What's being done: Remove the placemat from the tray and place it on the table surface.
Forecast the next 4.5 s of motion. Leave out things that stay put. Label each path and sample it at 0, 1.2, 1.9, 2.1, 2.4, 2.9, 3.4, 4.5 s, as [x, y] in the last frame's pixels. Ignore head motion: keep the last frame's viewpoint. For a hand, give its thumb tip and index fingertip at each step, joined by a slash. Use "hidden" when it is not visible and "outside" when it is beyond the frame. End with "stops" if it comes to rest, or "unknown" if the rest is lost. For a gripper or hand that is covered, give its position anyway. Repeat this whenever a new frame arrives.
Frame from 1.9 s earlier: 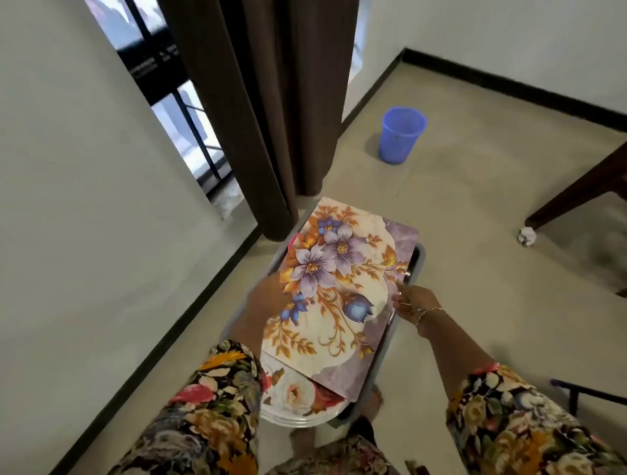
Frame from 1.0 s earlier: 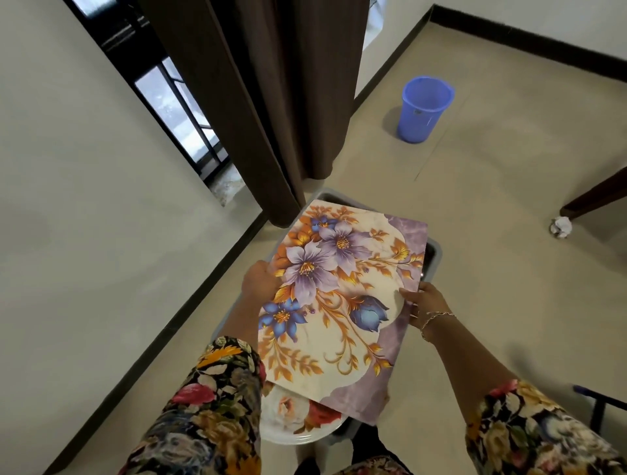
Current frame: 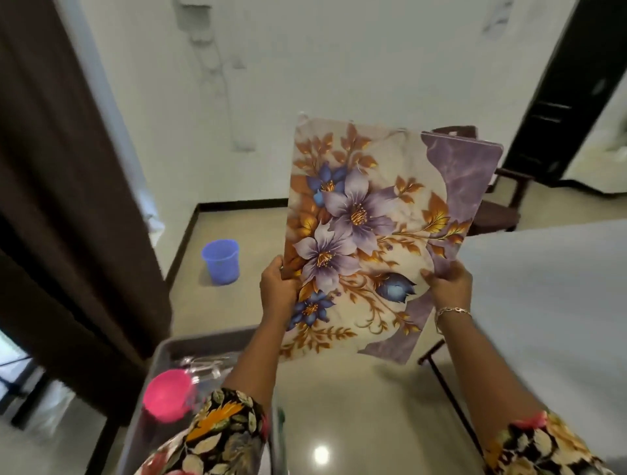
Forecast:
floral placemat: [377, 243] outside outside outside outside [599, 336] [592, 338] outside
left hand: [306, 272]/[301, 271] [601, 317]/[573, 307] [601, 384]/[574, 361] [596, 371]/[566, 342] [561, 339]/[544, 326] [502, 330]/[491, 327] [539, 343]/[505, 319] [621, 336]/[582, 325]
right hand: [421, 271]/[428, 259] outside outside outside outside outside outside outside

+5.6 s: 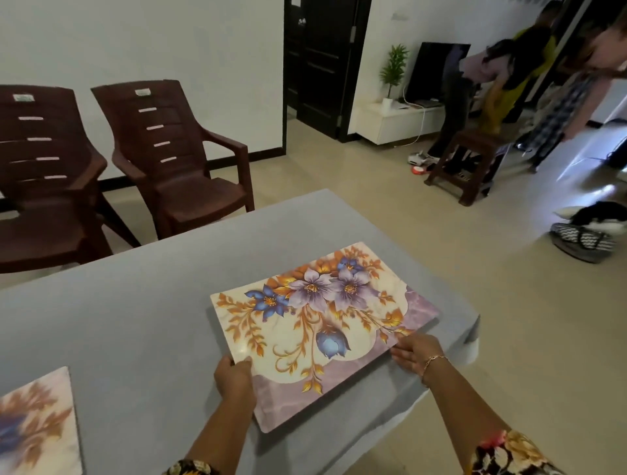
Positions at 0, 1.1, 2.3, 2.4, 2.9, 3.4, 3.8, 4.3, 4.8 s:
floral placemat: [323, 323] [321, 327] [218, 348] stops
floral placemat: [37, 428] [37, 428] outside outside [22, 469] [64, 466] [68, 459] [76, 455] [73, 470]
left hand: [247, 361]/[243, 357] [214, 417]/[193, 411] outside outside outside outside outside unknown
right hand: [397, 341]/[396, 339] [370, 366]/[369, 342] outside/[87, 464] outside/[84, 460] [66, 441]/[76, 422] [82, 456]/[97, 435] outside/[89, 453] outside/[83, 472] outside

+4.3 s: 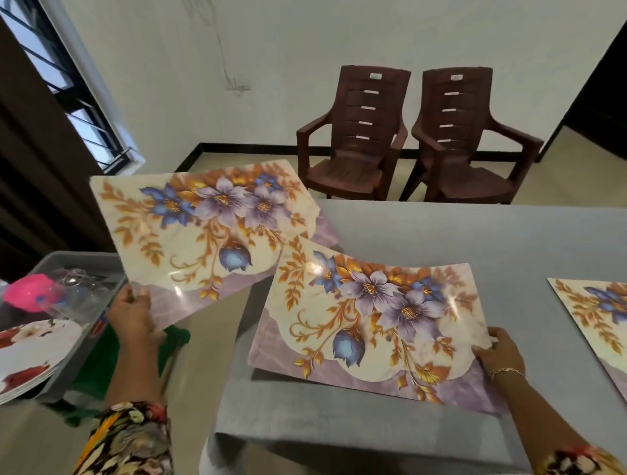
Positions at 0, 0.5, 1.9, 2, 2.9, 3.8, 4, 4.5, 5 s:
floral placemat: [374, 328] [369, 336] [358, 298] stops
floral placemat: [211, 235] [196, 215] [185, 308] [148, 308] [147, 193] [270, 125] [287, 117] [365, 113] [421, 159]
left hand: [148, 288]/[145, 277] [136, 286]/[136, 273] [62, 411]/[67, 392] [12, 411]/[23, 395] [111, 229]/[120, 223] [246, 140]/[252, 136] [263, 132]/[270, 130] [341, 123]/[350, 121] [399, 150]/[410, 154]
right hand: [473, 353]/[484, 339] [463, 354]/[475, 340] [263, 308]/[255, 309] [224, 319]/[211, 319] [183, 223]/[181, 217] [279, 153]/[279, 147] [290, 140]/[293, 138] [377, 149]/[369, 141] [374, 196]/[377, 201]

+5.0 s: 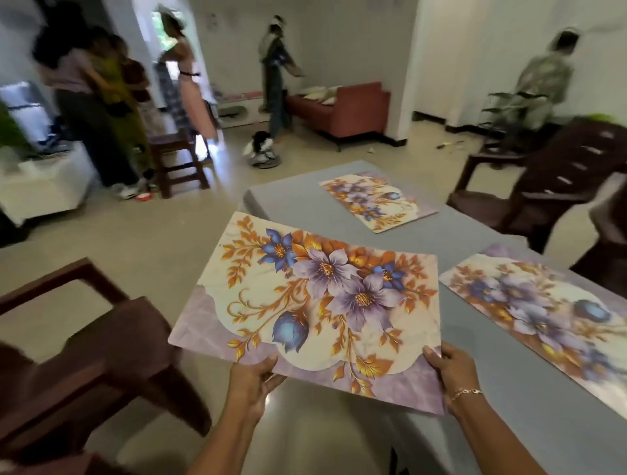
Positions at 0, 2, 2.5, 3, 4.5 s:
floral placemat: [318, 309] [341, 243] [326, 222] [326, 220] hidden
floral placemat: hidden [300, 215] [304, 211] [309, 207] [288, 186]
left hand: [277, 360]/[273, 344] [291, 245]/[288, 242] unknown
right hand: [422, 351]/[420, 348] [487, 432]/[499, 440] [427, 384]/[457, 372] [421, 381]/[446, 364] [316, 228]/[319, 229]

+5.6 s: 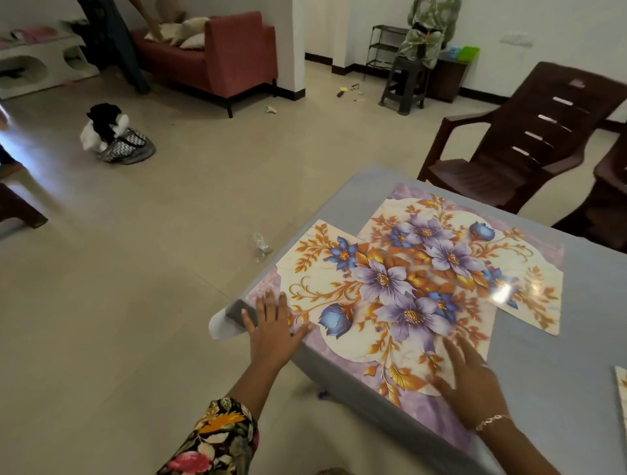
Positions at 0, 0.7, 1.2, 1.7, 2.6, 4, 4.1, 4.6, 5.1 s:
floral placemat: [621, 392] [621, 392] [621, 392] [621, 392] [621, 392] outside outside outside outside
floral placemat: [377, 318] [369, 314] [372, 311] [370, 308] stops
left hand: [312, 321]/[279, 289] [316, 318]/[282, 288] [314, 317]/[282, 288] [314, 318]/[282, 289] outside/[622, 458] outside outside outside outside
right hand: [425, 375]/[447, 342] [433, 377]/[439, 332] [435, 378]/[446, 331] [432, 378]/[441, 331] outside outside outside outside outside

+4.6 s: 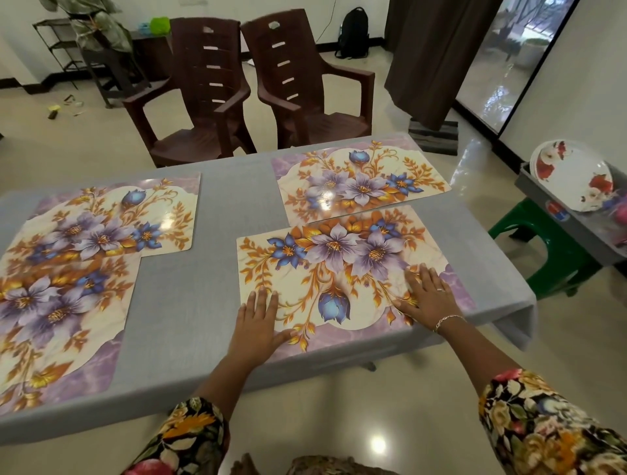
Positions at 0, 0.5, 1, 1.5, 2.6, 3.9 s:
floral placemat: [348, 276] [352, 275] [316, 273] stops
left hand: [295, 327]/[272, 288] [283, 321]/[266, 290] [28, 424]/[27, 406] outside outside [83, 172]/[110, 172]
right hand: [397, 300]/[409, 265] [391, 321]/[396, 295] [165, 367]/[163, 347] outside outside [62, 226]/[69, 221]

